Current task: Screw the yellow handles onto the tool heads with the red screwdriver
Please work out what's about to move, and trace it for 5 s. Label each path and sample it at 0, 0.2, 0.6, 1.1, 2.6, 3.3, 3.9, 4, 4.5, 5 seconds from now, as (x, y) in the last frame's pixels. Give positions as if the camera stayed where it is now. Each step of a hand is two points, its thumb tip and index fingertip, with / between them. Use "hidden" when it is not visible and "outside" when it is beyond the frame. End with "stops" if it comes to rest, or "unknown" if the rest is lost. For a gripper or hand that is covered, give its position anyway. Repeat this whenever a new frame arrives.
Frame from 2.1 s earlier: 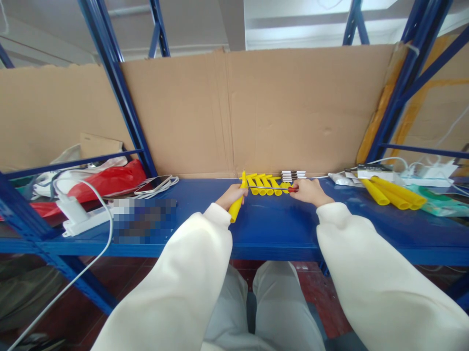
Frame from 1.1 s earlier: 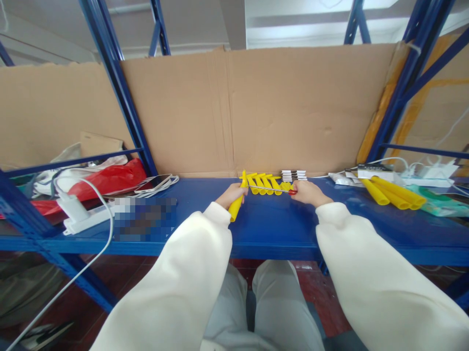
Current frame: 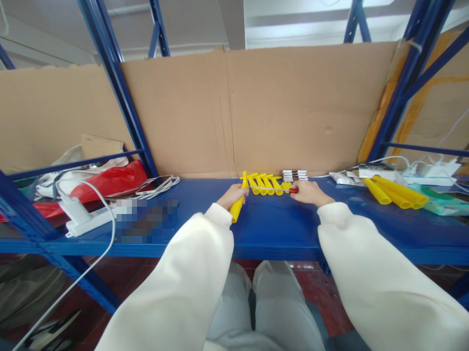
red-handled screwdriver: (290, 190) (291, 191) (291, 191) (291, 192) (288, 193) (288, 194) (287, 194) (287, 194) (288, 194) (288, 199)

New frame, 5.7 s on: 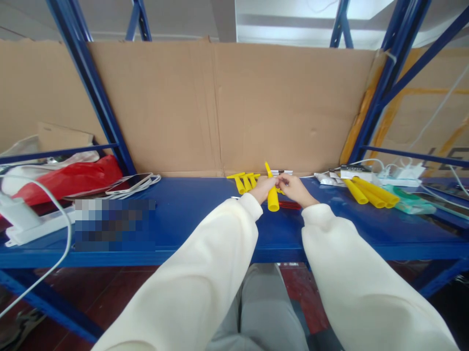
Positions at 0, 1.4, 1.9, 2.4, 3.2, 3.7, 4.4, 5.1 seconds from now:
yellow T-shaped plastic handle: (273, 193) (277, 192) (268, 189) (228, 197) (232, 199) stops
left hand: (280, 183)/(279, 178) (284, 183)/(286, 179) (275, 180)/(275, 177) (239, 185)/(240, 181) stops
right hand: (277, 182)/(272, 183) (283, 182)/(285, 185) (290, 183)/(290, 185) (294, 188)/(296, 188) (278, 190)/(275, 190) (284, 186)/(281, 187) (291, 186)/(289, 187) (278, 192)/(278, 190)

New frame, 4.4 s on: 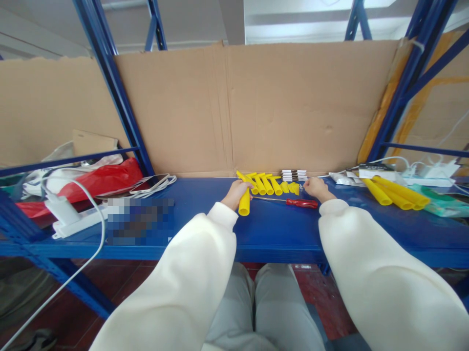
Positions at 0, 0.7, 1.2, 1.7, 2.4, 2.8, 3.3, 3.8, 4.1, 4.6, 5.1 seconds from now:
yellow T-shaped plastic handle: (245, 199) (245, 199) (245, 199) (245, 202) (233, 200) (231, 201) (233, 202) stops
red-handled screwdriver: (289, 202) (289, 202) (289, 202) (289, 202) (289, 202) (286, 199) (285, 190) stops
left hand: (252, 188)/(253, 183) (252, 187)/(253, 183) (254, 188)/(253, 183) (252, 188)/(248, 178) (237, 186)/(231, 175) (234, 190)/(229, 178) (240, 192)/(239, 180) stops
right hand: (304, 186)/(302, 187) (290, 191)/(290, 190) (290, 190)/(285, 188) unknown

